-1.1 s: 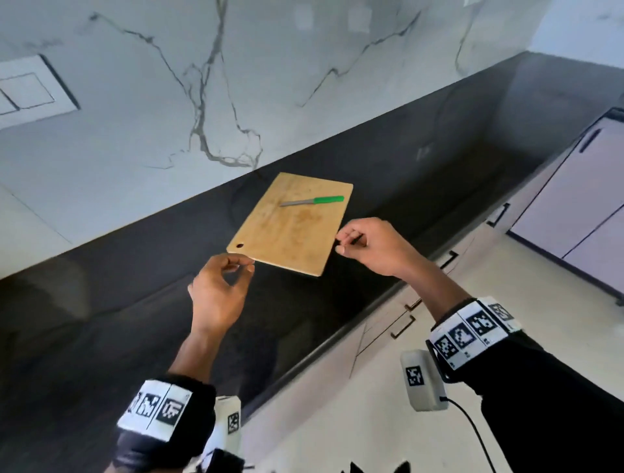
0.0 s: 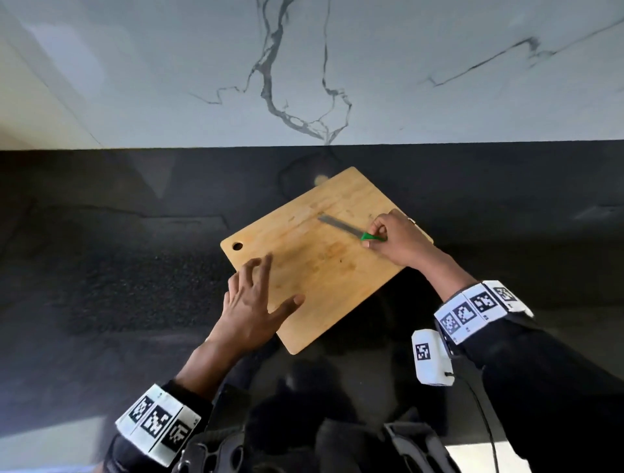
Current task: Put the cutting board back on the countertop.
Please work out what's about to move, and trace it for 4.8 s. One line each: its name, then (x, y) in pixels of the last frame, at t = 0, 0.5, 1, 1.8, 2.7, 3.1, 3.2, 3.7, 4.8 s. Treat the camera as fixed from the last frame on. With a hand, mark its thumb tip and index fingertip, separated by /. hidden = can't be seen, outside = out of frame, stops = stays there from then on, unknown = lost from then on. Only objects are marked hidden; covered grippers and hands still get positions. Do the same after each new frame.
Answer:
wooden cutting board: (325, 256) (327, 256) (337, 265) (458, 323) (515, 314) (491, 309) stops
green-handled knife: (358, 233) (417, 202) (430, 224) (583, 321) outside (611, 305) (606, 305) (602, 307) outside
left hand: (300, 297)/(269, 253) (301, 298)/(255, 278) (324, 299)/(261, 272) (371, 358)/(322, 316) (439, 409)/(425, 365) (443, 391)/(412, 360) (443, 391)/(412, 360) (458, 396)/(416, 361) (480, 404)/(424, 363)
right hand: (363, 244)/(372, 234) (394, 215)/(417, 208) (405, 221)/(428, 233) (557, 316)/(558, 336) (618, 310)/(616, 329) (605, 300)/(609, 317) (604, 301)/(608, 313) (601, 306)/(604, 315) (623, 335)/outside

